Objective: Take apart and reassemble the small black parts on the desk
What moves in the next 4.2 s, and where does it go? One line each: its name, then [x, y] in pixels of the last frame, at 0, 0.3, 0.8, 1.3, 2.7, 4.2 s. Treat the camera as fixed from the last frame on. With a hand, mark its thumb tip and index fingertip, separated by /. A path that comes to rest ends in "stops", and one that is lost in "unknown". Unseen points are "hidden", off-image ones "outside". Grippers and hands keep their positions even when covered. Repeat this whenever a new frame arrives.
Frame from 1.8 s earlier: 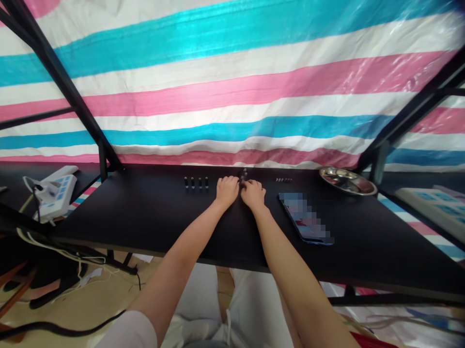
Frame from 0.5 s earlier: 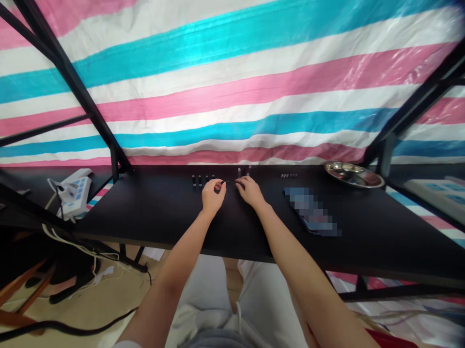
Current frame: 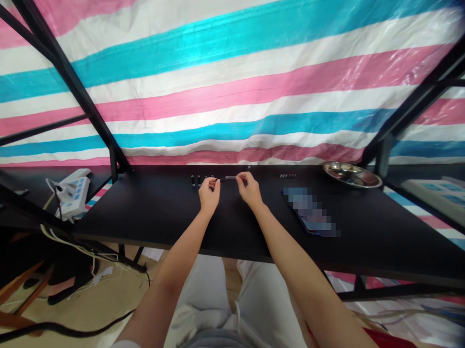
small black sleeve: [212, 185] [212, 185] [214, 185] [222, 188] [223, 183] [220, 180]
small silver-grey rod: [232, 178] [232, 180] [233, 180] [228, 186] hidden hidden
left hand: [218, 180]/[217, 181] [218, 180]/[216, 181] [220, 181]/[218, 183] [228, 189]/[227, 188] [224, 187]/[223, 186] [221, 186]/[219, 189]
right hand: [238, 178]/[237, 179] [238, 175]/[239, 179] [238, 176]/[239, 179] [229, 183]/[229, 185] [235, 184]/[234, 184] [238, 183]/[241, 177]

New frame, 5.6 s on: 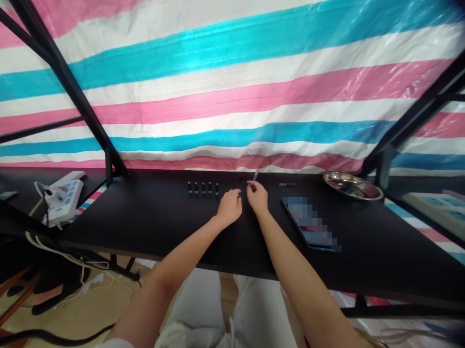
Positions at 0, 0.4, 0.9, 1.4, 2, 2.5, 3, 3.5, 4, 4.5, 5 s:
small black sleeve: hidden hidden [249, 181] [246, 192] [212, 194] [214, 192] [216, 193] [220, 192] [225, 195] stops
small silver-grey rod: [255, 178] [266, 177] [263, 175] [265, 176] [251, 179] [232, 191] [233, 193] [236, 191] [232, 195] [231, 195] [228, 195]
left hand: [239, 199]/[241, 192] [246, 182]/[245, 172] [248, 180]/[246, 179] [247, 198]/[246, 195] [219, 188]/[217, 193] [215, 183]/[210, 190] [218, 183]/[215, 190] [224, 187]/[220, 192] [229, 193]/[225, 196] stops
right hand: [250, 187]/[247, 182] [259, 187]/[256, 182] [257, 185]/[254, 180] [260, 186]/[256, 180] [245, 186]/[243, 183] [242, 182]/[244, 193] [241, 183]/[244, 192] [240, 183]/[245, 192] [234, 187]/[239, 194] [233, 190]/[238, 194] [228, 199]/[227, 201]

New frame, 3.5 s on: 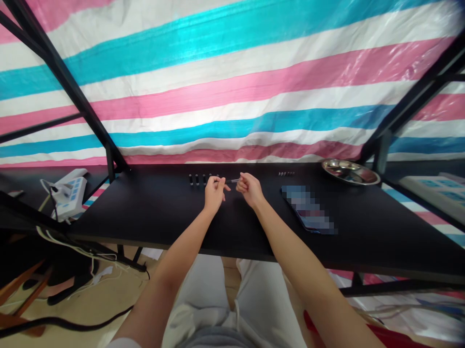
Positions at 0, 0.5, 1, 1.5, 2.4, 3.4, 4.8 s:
small silver-grey rod: [235, 181] [232, 185] [231, 185] [228, 185] stops
left hand: [224, 177]/[221, 183] [229, 182]/[225, 186] [230, 183]/[225, 186] [228, 181]/[224, 187] [203, 173]/[208, 179] [234, 199]/[234, 200] [234, 198]/[234, 200]
right hand: [240, 173]/[244, 181] [234, 177]/[239, 183] [233, 180]/[237, 184] [228, 189]/[228, 191] [221, 184]/[223, 185] [238, 193]/[235, 187] [238, 193]/[235, 187]

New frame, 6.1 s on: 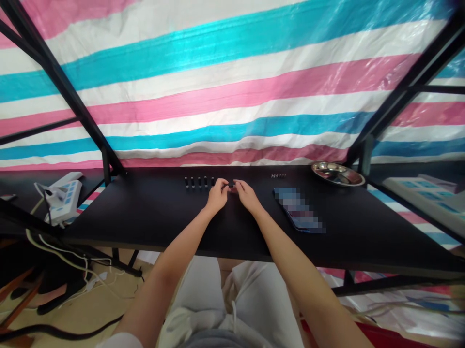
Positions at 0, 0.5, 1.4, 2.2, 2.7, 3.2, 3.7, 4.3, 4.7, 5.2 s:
small silver-grey rod: [212, 187] [212, 187] [212, 187] [212, 187] [212, 187] [212, 187] [212, 187] [212, 187] [217, 186] [223, 186]
small black sleeve: [228, 186] [227, 188] [217, 186] [224, 190] [227, 194] [228, 197] [228, 197] [229, 197] hidden hidden
small silver-grey rod: [233, 187] [235, 187] [232, 184] [233, 187] [237, 177] [235, 174] [235, 173] [238, 172] stops
left hand: [226, 187]/[227, 184] [230, 191]/[229, 188] [219, 182]/[220, 192] [227, 189]/[229, 190] [227, 194]/[230, 194] [230, 196]/[232, 197] [230, 196]/[232, 197] [230, 196]/[232, 197] [216, 190]/[210, 176] [214, 187]/[214, 176]
right hand: [235, 183]/[231, 182] [237, 182]/[235, 180] [240, 180]/[239, 180] [228, 195]/[229, 195] [236, 179]/[236, 179] [234, 177]/[235, 177] [234, 175]/[235, 175] [238, 177]/[237, 176] [237, 179]/[241, 169] [236, 185]/[238, 175]

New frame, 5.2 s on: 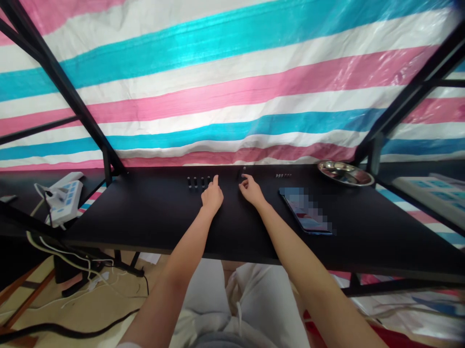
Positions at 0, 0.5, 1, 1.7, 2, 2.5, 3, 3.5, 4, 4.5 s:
small black sleeve: [217, 181] [230, 184] [228, 187] [221, 187] [217, 186] [220, 188] [222, 191] [222, 191] [229, 193] [229, 193]
small silver-grey rod: [228, 187] [234, 186] [236, 186] [232, 185] [229, 193] [229, 198] [240, 227] [243, 210] [246, 196] [243, 177]
left hand: [219, 188]/[218, 176] [228, 189]/[229, 184] [230, 186]/[229, 188] [225, 182]/[224, 190] [221, 181]/[221, 185] [227, 185]/[224, 189] [226, 187]/[224, 191] [229, 188]/[227, 190] [232, 196]/[230, 196] [232, 197]/[230, 198]
right hand: [241, 185]/[242, 175] [236, 179]/[231, 181] [240, 180]/[239, 179] [239, 183]/[235, 183] [230, 193]/[228, 192] [232, 195]/[229, 195] [232, 202]/[233, 204] [245, 206]/[242, 204] [248, 200]/[251, 201] [245, 182]/[245, 183]

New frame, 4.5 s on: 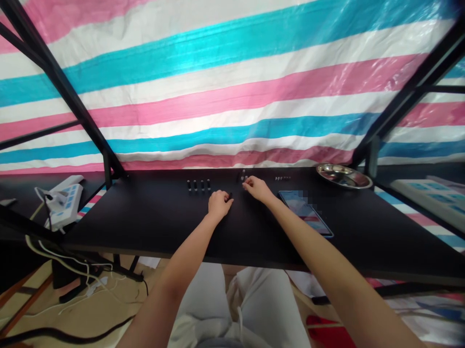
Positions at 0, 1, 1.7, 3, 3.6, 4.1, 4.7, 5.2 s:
small black sleeve: [229, 196] [239, 179] [241, 179] [239, 180] [239, 180] hidden hidden hidden
small black sleeve: [209, 184] [209, 184] [209, 184] [209, 183] [231, 190] [229, 192] [223, 190] [218, 188]
small silver-grey rod: [209, 189] [209, 189] [209, 189] hidden [235, 192] [235, 190] [232, 189] [229, 191]
left hand: [232, 200]/[230, 201] [240, 181]/[239, 182] [240, 183]/[237, 181] [214, 190]/[207, 176] [229, 194]/[232, 189] [231, 192]/[231, 190] [222, 185]/[224, 199] [222, 183]/[223, 187]
right hand: [244, 185]/[245, 186] [244, 181]/[244, 181] [244, 182]/[244, 181] [234, 197]/[236, 200] [235, 185]/[231, 190] [238, 185]/[236, 184] [237, 186]/[235, 185] [232, 194]/[230, 195]

